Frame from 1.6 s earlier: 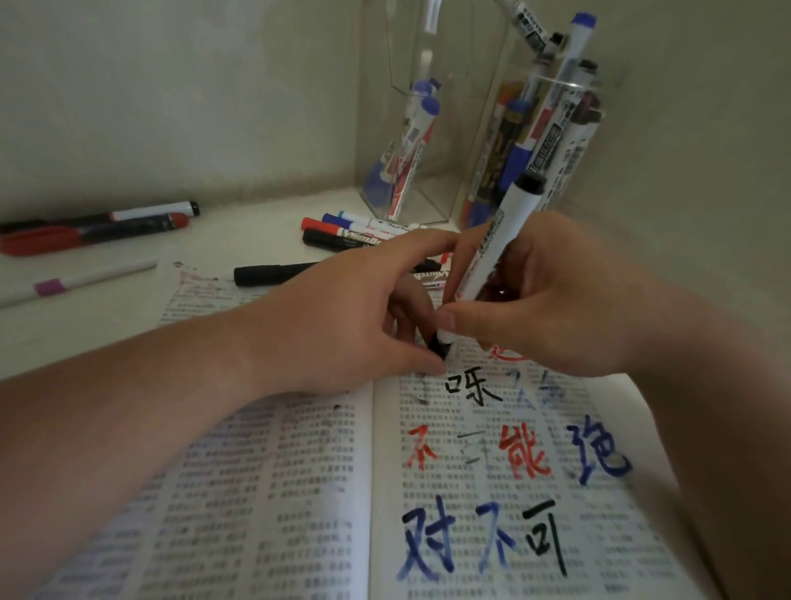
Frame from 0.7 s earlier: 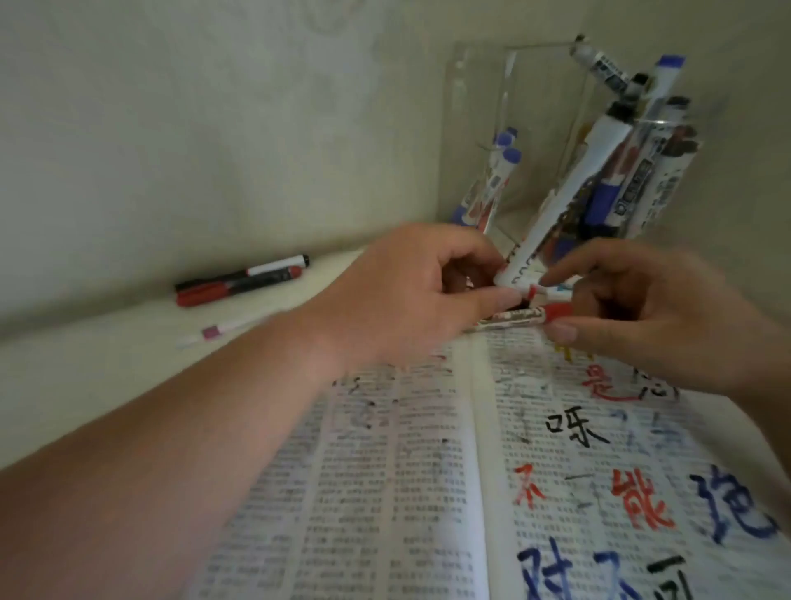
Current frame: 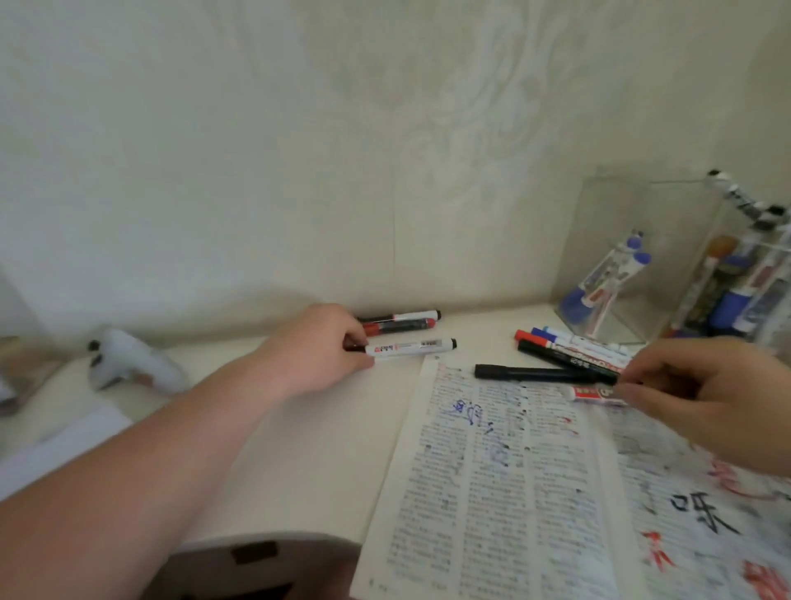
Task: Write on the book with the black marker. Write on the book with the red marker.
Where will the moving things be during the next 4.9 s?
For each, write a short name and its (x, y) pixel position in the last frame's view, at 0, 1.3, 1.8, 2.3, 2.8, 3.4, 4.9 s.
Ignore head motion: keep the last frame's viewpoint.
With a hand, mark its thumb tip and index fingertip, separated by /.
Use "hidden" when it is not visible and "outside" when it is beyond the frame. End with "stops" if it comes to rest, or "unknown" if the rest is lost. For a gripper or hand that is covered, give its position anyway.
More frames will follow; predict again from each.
white whiteboard marker with black cap: (402, 348) (418, 352) stops
red and white whiteboard marker: (602, 395) (651, 399) (685, 339) (718, 364) (789, 362) outside outside
left hand: (372, 355)/(365, 347) (649, 397)/(638, 389) (686, 364)/(651, 305) (679, 380)/(679, 360) (733, 384)/(704, 410) (657, 317)/(628, 374) (717, 504)/(729, 484)
right hand: (652, 380)/(634, 387) (686, 407)/(664, 389) (671, 364)/(681, 375) (680, 363)/(681, 364) (713, 359)/(733, 374) outside outside

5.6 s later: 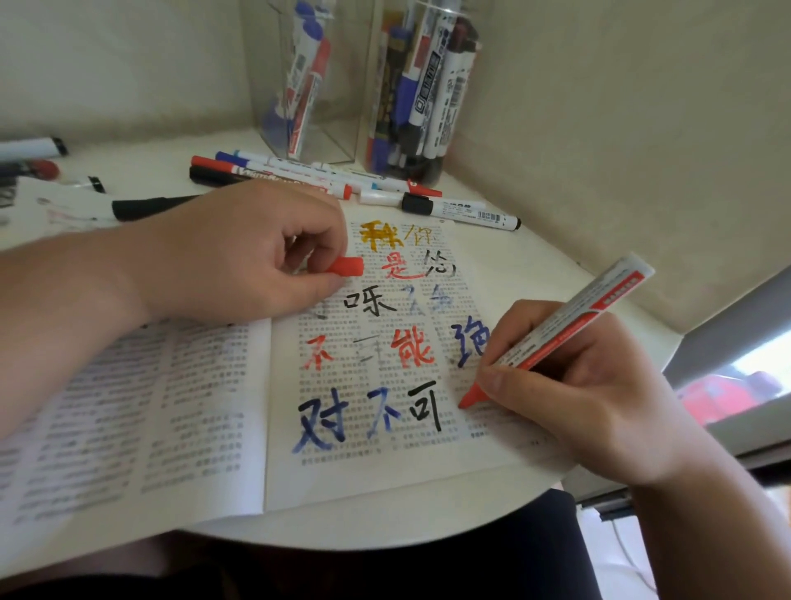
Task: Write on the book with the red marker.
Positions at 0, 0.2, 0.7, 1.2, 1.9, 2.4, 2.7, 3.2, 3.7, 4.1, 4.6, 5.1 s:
red and white whiteboard marker: (556, 332) (563, 329) (567, 329) (580, 318) (556, 171) (377, 79) (360, 146) (339, 139) (293, 77) (21, 80) outside outside
left hand: (352, 290)/(321, 275) (356, 276)/(363, 239) (357, 262)/(360, 229) (355, 272)/(361, 248) (359, 252)/(320, 214) (343, 240)/(313, 186) (349, 242)/(324, 188) (350, 242)/(331, 186) (320, 189)/(317, 181) outside outside outside
right hand: (483, 373)/(487, 375) (488, 373)/(492, 376) (493, 375)/(499, 376) (505, 354)/(510, 365) (462, 228)/(452, 207) (338, 138)/(360, 152) (327, 201)/(340, 203) (314, 141)/(331, 158) (292, 126)/(290, 113) (232, 233)/(240, 194) (228, 227)/(258, 211) (240, 233)/(266, 226)

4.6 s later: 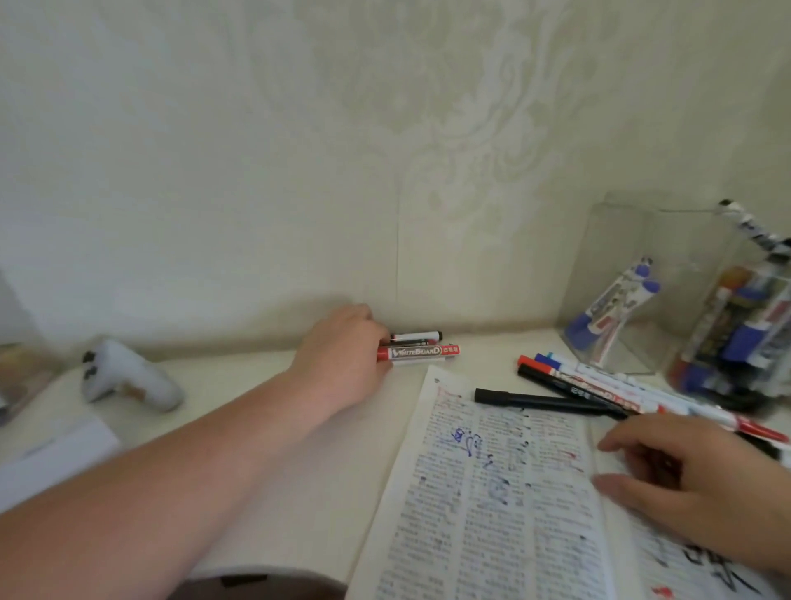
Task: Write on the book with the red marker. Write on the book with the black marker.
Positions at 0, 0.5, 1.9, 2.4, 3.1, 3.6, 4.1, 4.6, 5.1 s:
red and white whiteboard marker: (414, 353) (431, 364) (461, 379) stops
plain black marker: (546, 402) (546, 402) (664, 395) (681, 396) outside outside outside outside outside
left hand: (395, 351)/(388, 347) (410, 364)/(381, 368) (669, 403)/(682, 403) (688, 422)/(676, 417) (679, 470)/(688, 423) (704, 548)/(723, 535) (662, 507)/(708, 503) (702, 520)/(725, 503) (712, 530)/(717, 508)
right hand: (626, 475)/(611, 440) (633, 482)/(616, 455) (665, 417)/(667, 410) (682, 402)/(686, 404) outside outside outside outside outside

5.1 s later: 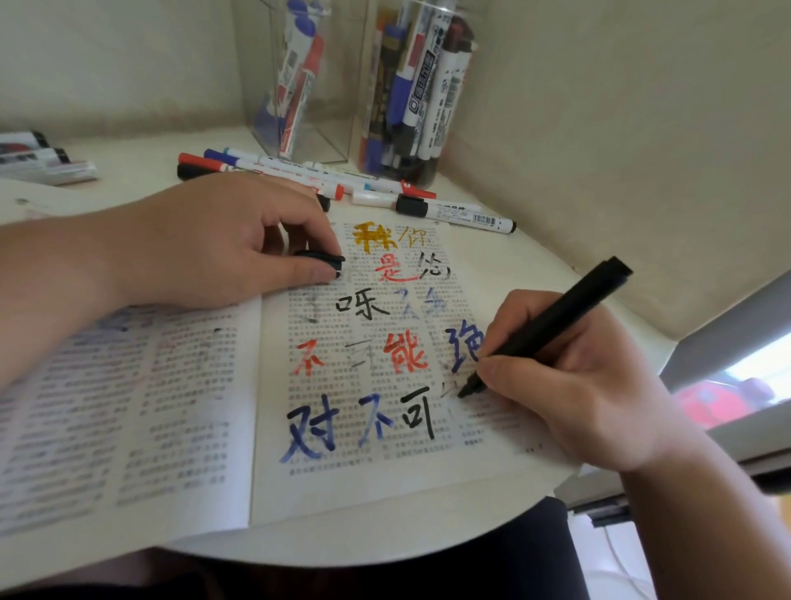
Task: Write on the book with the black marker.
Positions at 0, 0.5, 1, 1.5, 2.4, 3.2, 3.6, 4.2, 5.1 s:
plain black marker: (545, 327) (550, 326) (556, 340) (542, 233) (330, 173) (337, 178) (328, 144) (39, 73) outside
left hand: (337, 273)/(352, 255) (333, 281)/(353, 258) (335, 281)/(353, 265) (327, 229)/(353, 161) (329, 241)/(322, 184) (331, 235)/(327, 236) (318, 208)/(316, 213) outside outside
right hand: (484, 369)/(490, 368) (487, 362)/(493, 362) (494, 380)/(506, 384) (460, 261)/(461, 243) (287, 158)/(301, 164) (301, 177)/(307, 175) (274, 150)/(296, 167) (107, 22)/(118, 35) (257, 163)/(254, 163)

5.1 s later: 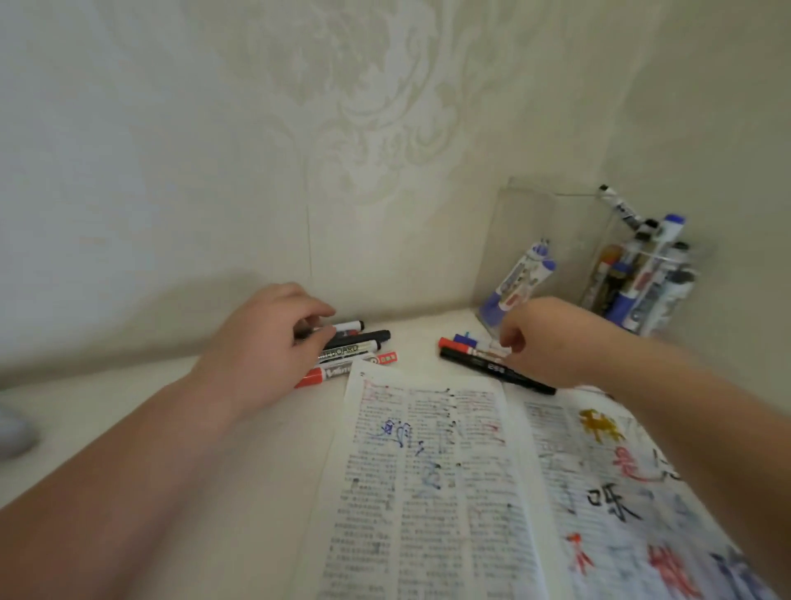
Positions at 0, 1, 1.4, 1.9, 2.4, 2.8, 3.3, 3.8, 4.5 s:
plain black marker: (342, 339) (361, 345) stops
black marker with white lettering: (497, 371) (592, 360) (611, 370) (629, 363) (642, 357) (729, 381) outside outside outside
left hand: (328, 325)/(331, 315) (574, 357)/(571, 336) (577, 370)/(566, 376) (595, 376)/(593, 376) (618, 371)/(602, 374) (551, 401)/(590, 376) (629, 500)/(640, 459) (621, 499)/(658, 482) (627, 489)/(635, 474)
right hand: (509, 357)/(504, 354) (600, 370)/(600, 368) (584, 373)/(590, 362) (600, 361)/(601, 360) (623, 355)/(624, 352) (671, 336)/(705, 360) (787, 580)/(790, 576) outside outside

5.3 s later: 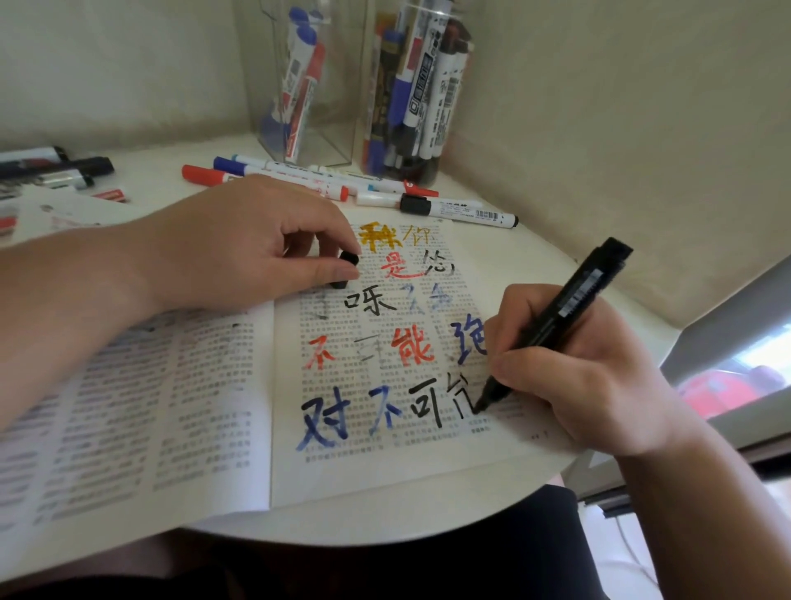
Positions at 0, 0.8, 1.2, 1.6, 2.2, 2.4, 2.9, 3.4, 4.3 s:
black marker with white lettering: (554, 325) (565, 310) (560, 313) (564, 314) (399, 49) (359, 57) (338, 170) (329, 183) (103, 79)
left hand: (358, 274)/(373, 257) (358, 276)/(373, 257) (357, 279)/(373, 258) (354, 286)/(373, 255) (346, 269)/(337, 245) (337, 261)/(320, 241) (340, 254)/(332, 241) (334, 250)/(327, 245) (37, 102)/(3, 73)
right hand: (496, 365)/(510, 366) (492, 337)/(516, 348) (493, 341)/(512, 350) (511, 348)/(521, 357) (361, 137)/(362, 120) (310, 114)/(334, 114) (303, 207)/(306, 207) (294, 221)/(305, 217) (174, 102)/(176, 79)

